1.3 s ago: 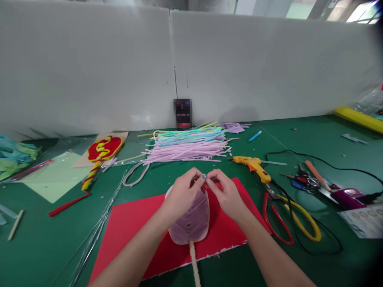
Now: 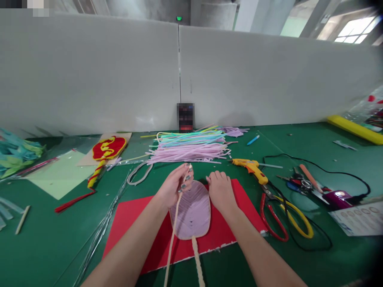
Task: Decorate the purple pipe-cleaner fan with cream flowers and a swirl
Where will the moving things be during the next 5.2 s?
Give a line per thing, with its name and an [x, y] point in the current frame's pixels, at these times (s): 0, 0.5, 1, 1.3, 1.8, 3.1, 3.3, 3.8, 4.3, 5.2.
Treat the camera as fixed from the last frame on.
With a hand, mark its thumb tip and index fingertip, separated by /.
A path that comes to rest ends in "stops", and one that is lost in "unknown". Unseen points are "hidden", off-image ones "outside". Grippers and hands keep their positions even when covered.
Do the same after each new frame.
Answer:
cream pipe cleaner with curled end: [174, 231] [174, 230] [173, 225] [171, 224] [169, 227] [169, 230] [169, 229] [172, 225] [179, 224] [175, 230]
red rectangular board: [180, 227] [186, 211] stops
purple pipe-cleaner fan: [191, 213] [196, 203] [193, 204] stops
left hand: [191, 167]/[190, 172] [190, 167]/[190, 172] [180, 164]/[179, 170] [173, 166]/[174, 170] [173, 170]/[174, 174] [172, 170]/[174, 175] [172, 169]/[174, 173] [174, 168]/[176, 172] [192, 171]/[192, 179] [197, 176]/[195, 185]
right hand: [208, 178]/[210, 181] [217, 175]/[218, 177] [213, 174]/[214, 177] [213, 173]/[213, 177] [212, 173]/[212, 176] [210, 172]/[211, 176] [210, 172]/[211, 176] [215, 171]/[213, 170] [203, 173]/[202, 183] [200, 177]/[200, 181]

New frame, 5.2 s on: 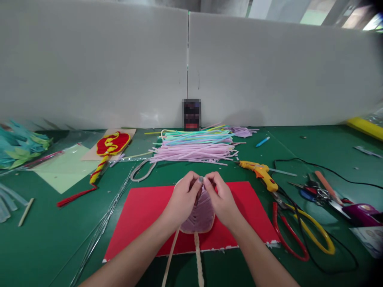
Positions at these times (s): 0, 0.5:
cream pipe cleaner with curled end: [176, 238] [201, 182]

